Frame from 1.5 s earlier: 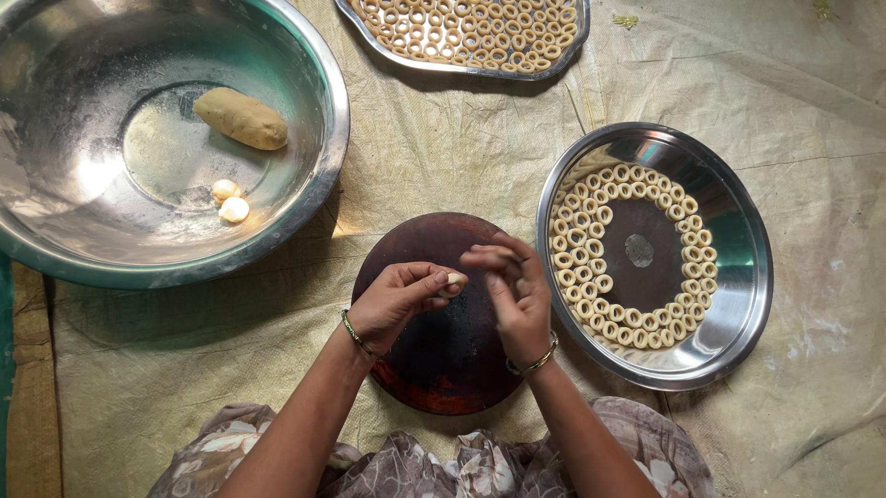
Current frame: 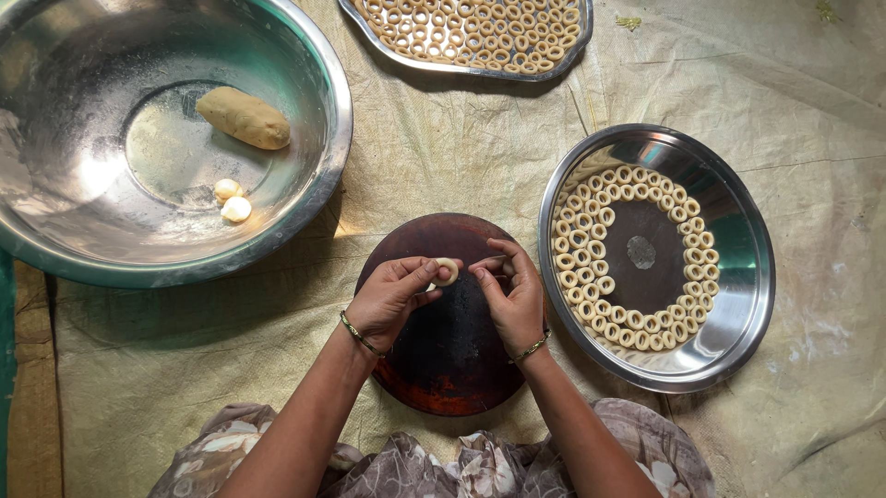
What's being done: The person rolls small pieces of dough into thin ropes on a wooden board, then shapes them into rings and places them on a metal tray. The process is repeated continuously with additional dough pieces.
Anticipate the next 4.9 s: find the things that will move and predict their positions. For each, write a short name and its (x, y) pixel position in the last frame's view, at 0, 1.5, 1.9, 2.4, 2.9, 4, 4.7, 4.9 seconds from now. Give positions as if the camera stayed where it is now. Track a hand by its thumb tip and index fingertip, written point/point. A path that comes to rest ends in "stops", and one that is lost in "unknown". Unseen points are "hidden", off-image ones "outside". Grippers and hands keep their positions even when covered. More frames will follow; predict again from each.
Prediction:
left hand: (434, 260)/(453, 266) (425, 245)/(446, 261) (423, 249)/(444, 266) (433, 256)/(451, 279) (441, 270)/(458, 269) (461, 280)/(449, 256) (450, 274)/(455, 278) (452, 278)/(457, 287)
right hand: (478, 270)/(488, 241) (458, 289)/(459, 273) (460, 288)/(458, 272) (459, 290)/(458, 274) (461, 282)/(463, 269) (470, 274)/(475, 252) (464, 283)/(461, 270) (461, 284)/(460, 274)

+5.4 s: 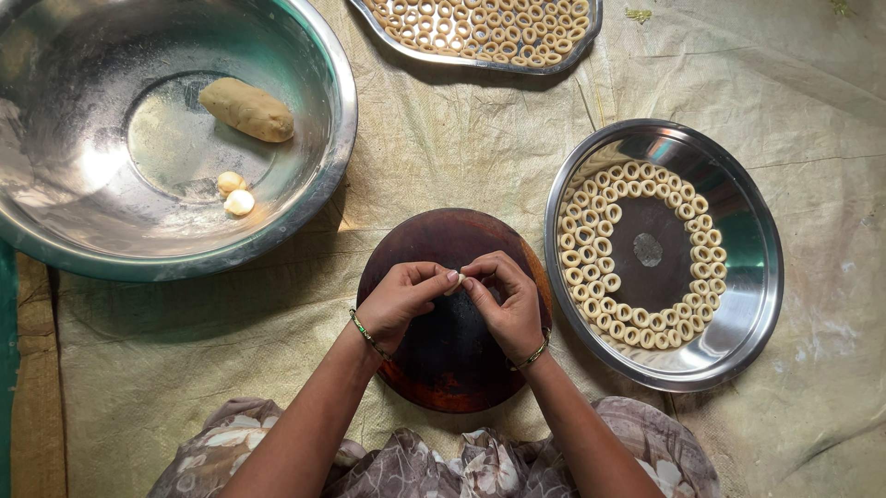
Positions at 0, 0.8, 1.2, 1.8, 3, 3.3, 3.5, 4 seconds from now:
left hand: (455, 275)/(457, 290) (439, 265)/(452, 269) (447, 269)/(456, 273) (455, 284)/(457, 290) (440, 267)/(451, 262) (443, 267)/(452, 265) (443, 263)/(455, 270) (454, 276)/(452, 278)
right hand: (465, 282)/(464, 277) (469, 288)/(474, 260) (465, 284)/(466, 265) (464, 280)/(469, 257) (482, 269)/(480, 250) (481, 270)/(477, 253) (481, 269)/(477, 254) (459, 281)/(457, 262)

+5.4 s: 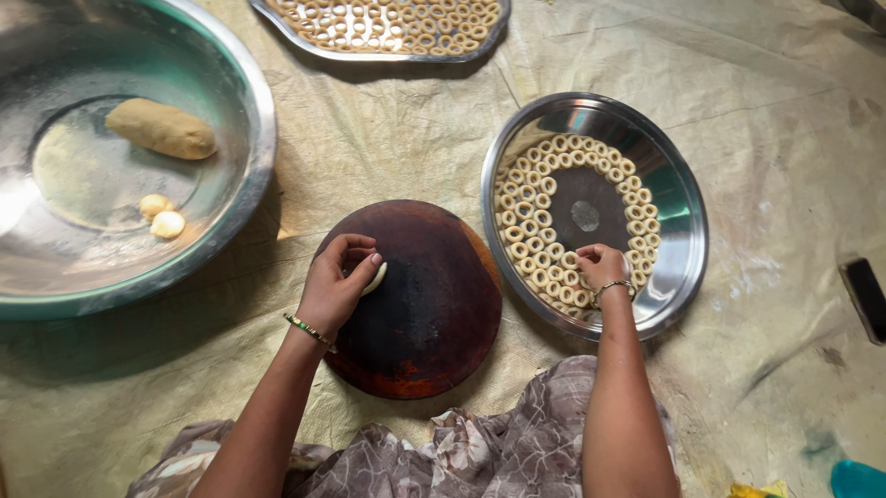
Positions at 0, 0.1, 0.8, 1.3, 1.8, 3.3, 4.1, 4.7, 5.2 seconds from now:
thin dough rope: (375, 278) (376, 280) (397, 261) (402, 250) (382, 275) hidden hidden (402, 243) (383, 308)
left hand: (378, 256)/(372, 245) (372, 253)/(364, 242) (393, 268)/(390, 274) (383, 262)/(388, 243) (376, 265)/(369, 260) (333, 215)/(339, 209) stops
right hand: (578, 260)/(579, 255) (583, 259)/(581, 252) (421, 271)/(412, 241) (423, 259)/(417, 244) (421, 279)/(420, 259) (332, 347)/(361, 292) (348, 311)/(366, 256) (395, 189)/(419, 150) (339, 383)/(352, 314)

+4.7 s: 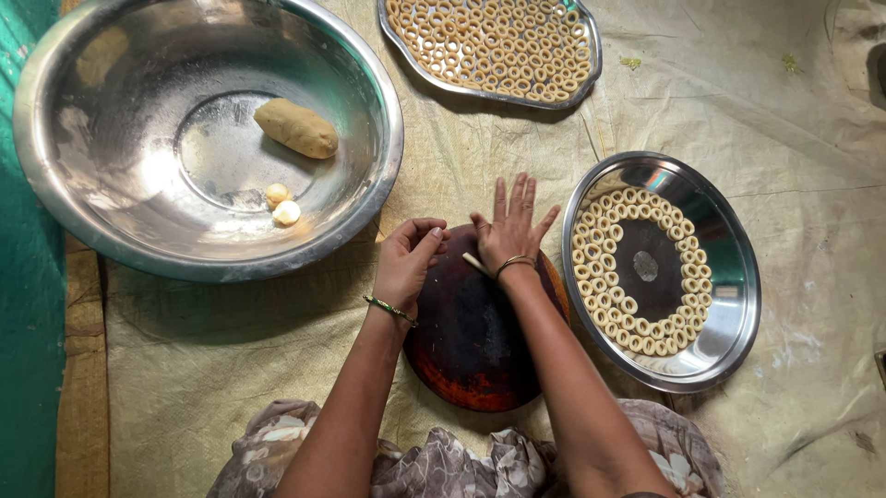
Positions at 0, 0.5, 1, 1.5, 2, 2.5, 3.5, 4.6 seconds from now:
thin dough rope: (475, 263) (460, 323) (479, 295) (476, 295) (495, 278) (503, 280) (500, 283) (488, 298)
left hand: (439, 230)/(443, 225) (436, 231)/(440, 226) (444, 246)/(441, 237) (460, 280)/(459, 280) (472, 274)/(476, 265) (481, 269)/(490, 257) (494, 276)/(499, 271) (490, 291)/(487, 298)
right hand: (475, 211)/(502, 178) (407, 390)/(429, 324) (484, 317)/(510, 273) (486, 308)/(493, 299) (515, 293)/(514, 279) (526, 284)/(522, 269) (511, 287)/(509, 280) (503, 296)/(501, 269)

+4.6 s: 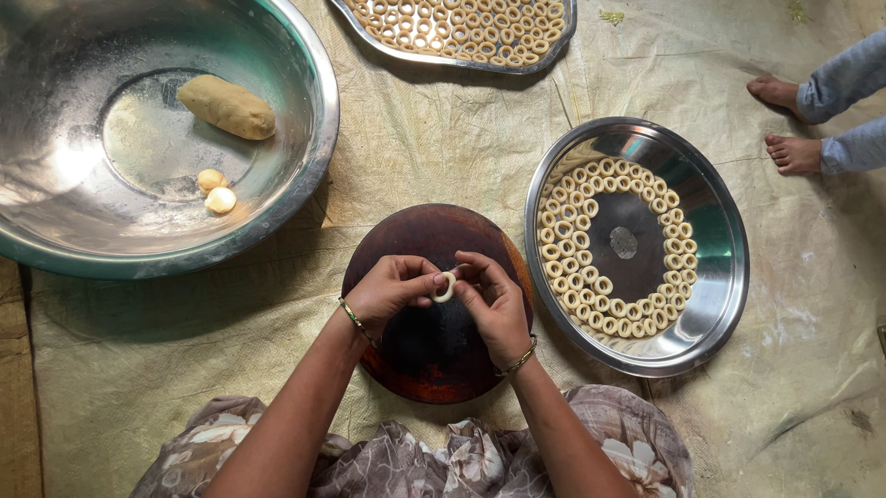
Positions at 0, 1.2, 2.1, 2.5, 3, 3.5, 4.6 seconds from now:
thin dough rope: (443, 286) (452, 284) (444, 265) (446, 265) (443, 267) (446, 283) (449, 282)
left hand: (444, 279)/(444, 287) (454, 299)/(454, 295) (440, 267)/(455, 265) (439, 264)/(455, 264) (444, 274)/(456, 263) (447, 287)/(453, 291) (448, 269)/(438, 271)

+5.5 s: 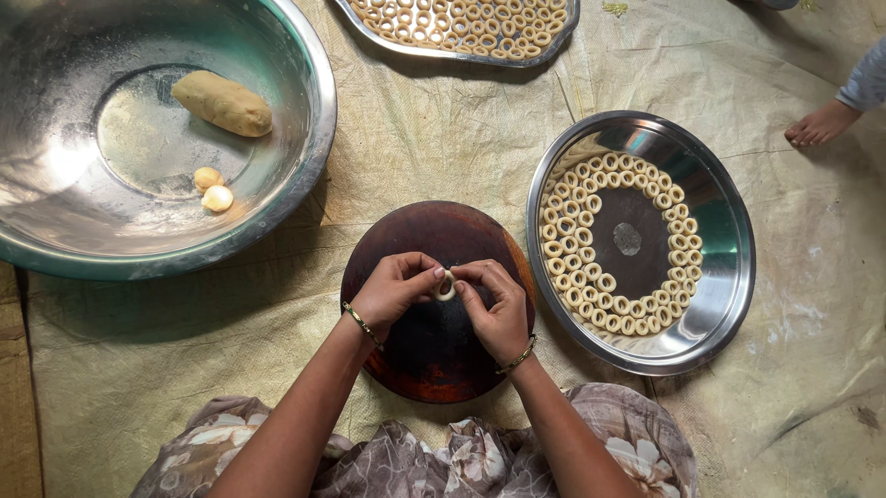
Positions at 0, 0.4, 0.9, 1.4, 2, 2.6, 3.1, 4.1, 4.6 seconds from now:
thin dough rope: (444, 286) (447, 287) (448, 284) (447, 277) (434, 265) (431, 261) (436, 261) (427, 248) (432, 254)
left hand: (441, 271)/(444, 277) (441, 267)/(445, 280) (447, 283)/(447, 289) (441, 272)/(444, 279) (430, 257)/(436, 262) (426, 252)/(435, 260) (432, 256)/(443, 260) (422, 248)/(437, 250) (423, 248)/(438, 255)
right hand: (457, 283)/(453, 275) (457, 283)/(454, 276) (455, 283)/(469, 251) (473, 275)/(489, 243) (475, 273)/(481, 250) (475, 273)/(479, 250) (472, 274)/(476, 252) (464, 277)/(469, 258) (462, 278)/(466, 259)

